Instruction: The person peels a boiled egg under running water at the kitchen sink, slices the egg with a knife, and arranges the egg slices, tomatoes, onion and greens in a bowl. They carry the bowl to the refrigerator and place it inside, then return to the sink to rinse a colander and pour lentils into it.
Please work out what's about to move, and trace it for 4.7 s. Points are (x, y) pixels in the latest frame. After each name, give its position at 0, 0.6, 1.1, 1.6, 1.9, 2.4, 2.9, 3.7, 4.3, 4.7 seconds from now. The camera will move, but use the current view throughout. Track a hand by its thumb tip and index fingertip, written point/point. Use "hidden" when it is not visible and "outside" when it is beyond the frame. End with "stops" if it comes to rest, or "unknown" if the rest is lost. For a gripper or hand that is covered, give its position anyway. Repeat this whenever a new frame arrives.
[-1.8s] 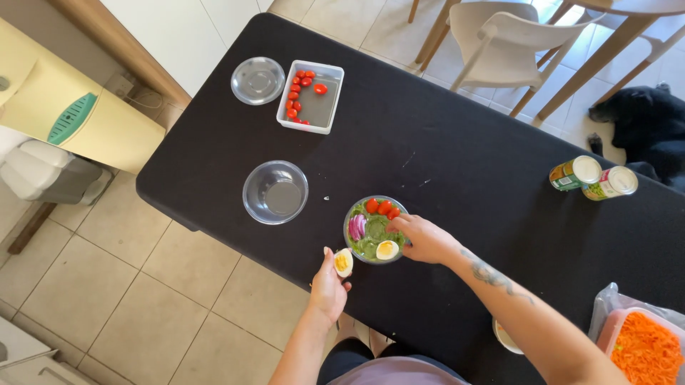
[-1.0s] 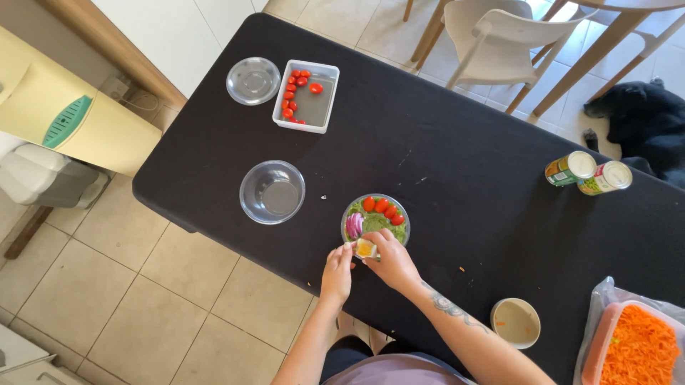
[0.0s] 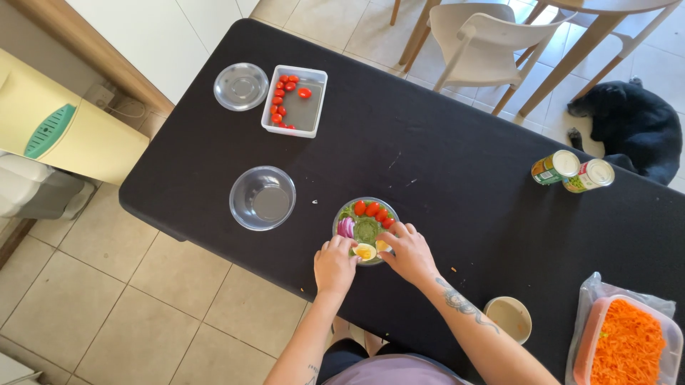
clear salad bowl: (366, 229) (366, 229) (366, 229) (366, 229) (366, 229) (366, 229) (366, 229) (408, 245) outside outside
boiled egg half: (365, 252) (364, 248) (364, 248) (364, 248) (364, 248) (364, 248) (364, 248) (406, 271) outside outside
boiled egg half: (382, 246) (386, 239) (386, 239) (386, 239) (386, 239) (386, 239) (386, 239) (427, 264) outside outside
left hand: (358, 260)/(355, 248) (279, 333)/(261, 320) unknown

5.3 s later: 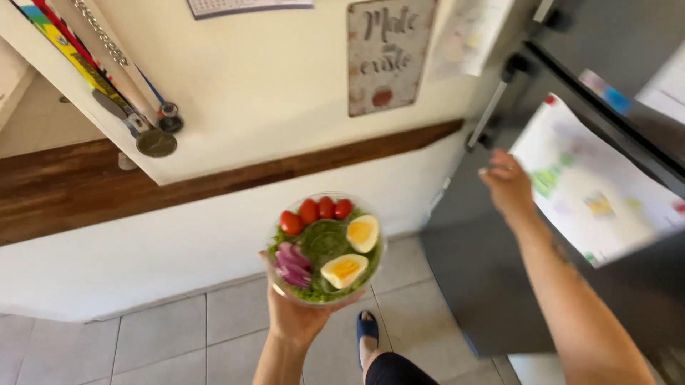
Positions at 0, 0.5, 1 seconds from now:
clear salad bowl: (325, 248) (325, 105) (308, 104)
boiled egg half: (344, 271) (332, 114) (299, 112)
boiled egg half: (363, 233) (358, 104) (336, 121)
gray refrigerator door: (567, 230) (537, 203) (533, 280)
left hand: (259, 258)/(324, 231) (275, 96)/(328, 105) (286, 75)/(322, 107)
right hand: (482, 177)/(495, 160) (473, 88)/(488, 92) (397, 158)/(399, 165)

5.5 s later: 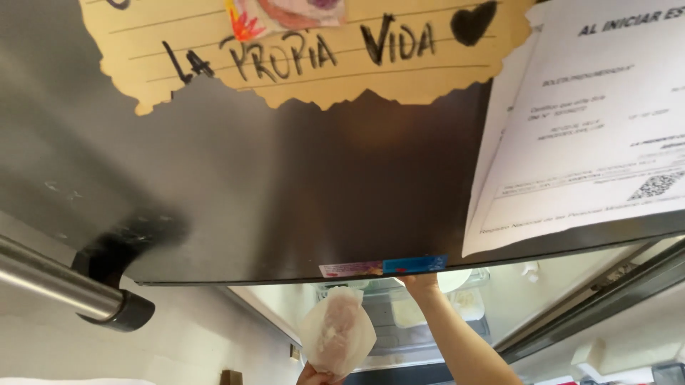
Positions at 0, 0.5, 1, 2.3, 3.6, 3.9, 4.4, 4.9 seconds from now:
gray refrigerator door: (610, 348) (610, 348) (610, 348) (610, 348) (610, 348) (610, 348) (610, 348) outside
plastic-wrapped meat packet: hidden hidden (351, 324) (600, 375) (523, 274) hidden hidden hidden
white plate: (441, 280) (437, 279) (435, 269) (454, 274) hidden hidden hidden (446, 262)
right hand: (429, 235)/(404, 230) (406, 237)/(402, 230) (417, 286)/(412, 284) outside (581, 307)/(575, 278) (531, 272)/(519, 249) (548, 280)/(546, 274) unknown

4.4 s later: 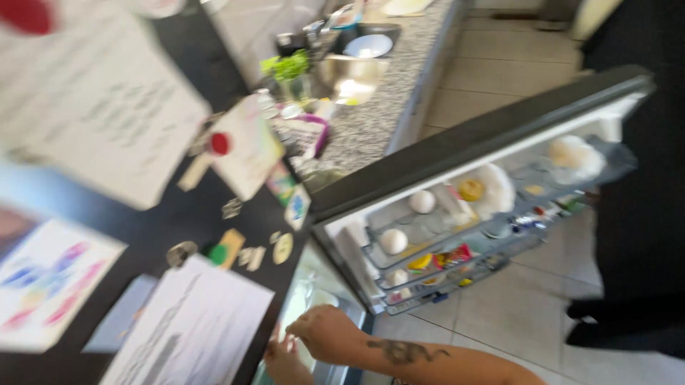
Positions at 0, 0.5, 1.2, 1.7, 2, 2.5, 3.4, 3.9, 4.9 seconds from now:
gray refrigerator door: (482, 198) (453, 209) (462, 201) (462, 201) (462, 201) (474, 211) hidden hidden hidden
opened tin can: hidden (510, 231) (487, 237) (471, 241) (537, 266) outside outside outside (531, 96)
left hand: (274, 340)/(279, 328) (257, 318)/(265, 318) (363, 360)/(369, 369) (373, 366)/(377, 374) (426, 330)/(434, 333) (467, 145)/(417, 141) unknown
right hand: (302, 333)/(299, 331) (518, 121)/(531, 100) (430, 242)/(445, 203) (456, 248)/(480, 229) (518, 279)/(556, 253) outside outside outside (540, 82)/(539, 67)

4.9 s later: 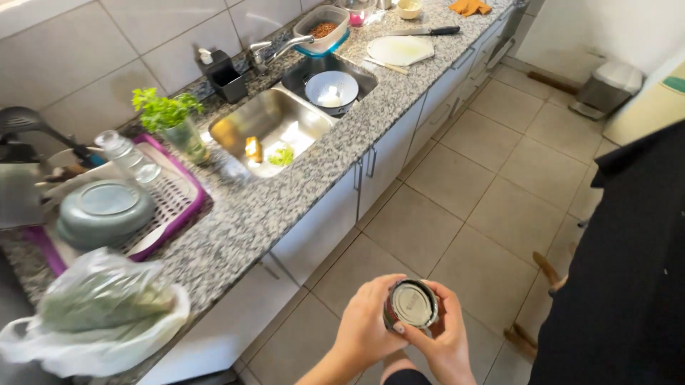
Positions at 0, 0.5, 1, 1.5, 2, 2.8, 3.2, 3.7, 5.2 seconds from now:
opened tin can: (411, 306) (352, 173) (370, 125) (370, 115) stops
blue enamel colander: (332, 90) (332, 90) (332, 90) (330, 83) (287, 71) (267, 91) (274, 87) (268, 67) (266, 47)
whole boiled egg: hidden hidden hidden hidden (288, 85) (264, 131) hidden hidden (289, 133)
white eggshell pieces: (330, 97) (330, 97) (330, 97) (332, 96) (293, 85) (281, 109) (285, 92) hidden (279, 118)
left hand: (403, 326)/(401, 280) (372, 155)/(345, 140) (377, 102)/(360, 93) (351, 78)/(329, 92) (267, 91)/(262, 95) (257, 119)/(258, 119) (270, 85)/(258, 83) (298, 94)/(294, 87) (291, 121)/(294, 136)
right hand: (398, 325)/(423, 286) (408, 106)/(406, 101) (367, 73)/(369, 73) (356, 82)/(356, 88) (312, 59)/(313, 60) (287, 82)/(277, 72) (298, 72)/(292, 65) (294, 59)/(286, 47) (290, 51)/(281, 35)

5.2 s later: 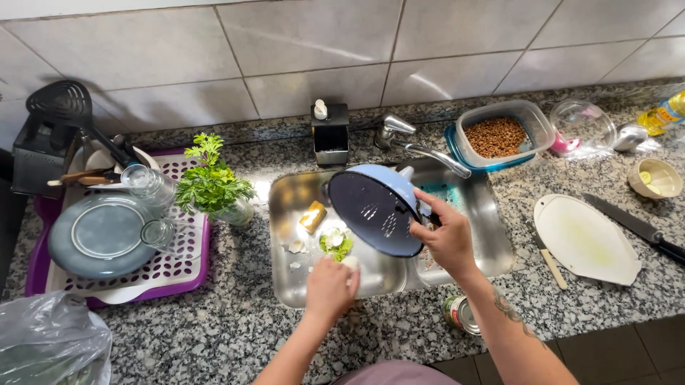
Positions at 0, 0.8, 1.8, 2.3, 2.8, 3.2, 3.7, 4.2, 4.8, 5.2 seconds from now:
blue enamel colander: (377, 210) (449, 210) (462, 218) (458, 211) (445, 214) (450, 214) stops
small cream-handled knife: (549, 260) (549, 260) (549, 260) (549, 260) (549, 260) (544, 258) (544, 331) (529, 331) (531, 333) (532, 294)
left hand: (355, 272)/(347, 284) (412, 134)/(404, 115) (400, 127)/(390, 117) (401, 137)/(406, 117) (431, 246)/(437, 227) (472, 341)/(487, 288) (481, 324)/(473, 281) (483, 324)/(468, 284) (476, 327)/(483, 285) (467, 329)/(482, 292)
right hand: (410, 224)/(416, 192) (497, 226)/(487, 229) (504, 232)/(495, 229) (489, 236)/(490, 236) (471, 237)/(486, 229) (545, 270)/(556, 270) (574, 352)/(567, 335) (547, 348)/(544, 335) (561, 348)/(549, 339) (547, 317)/(549, 301)

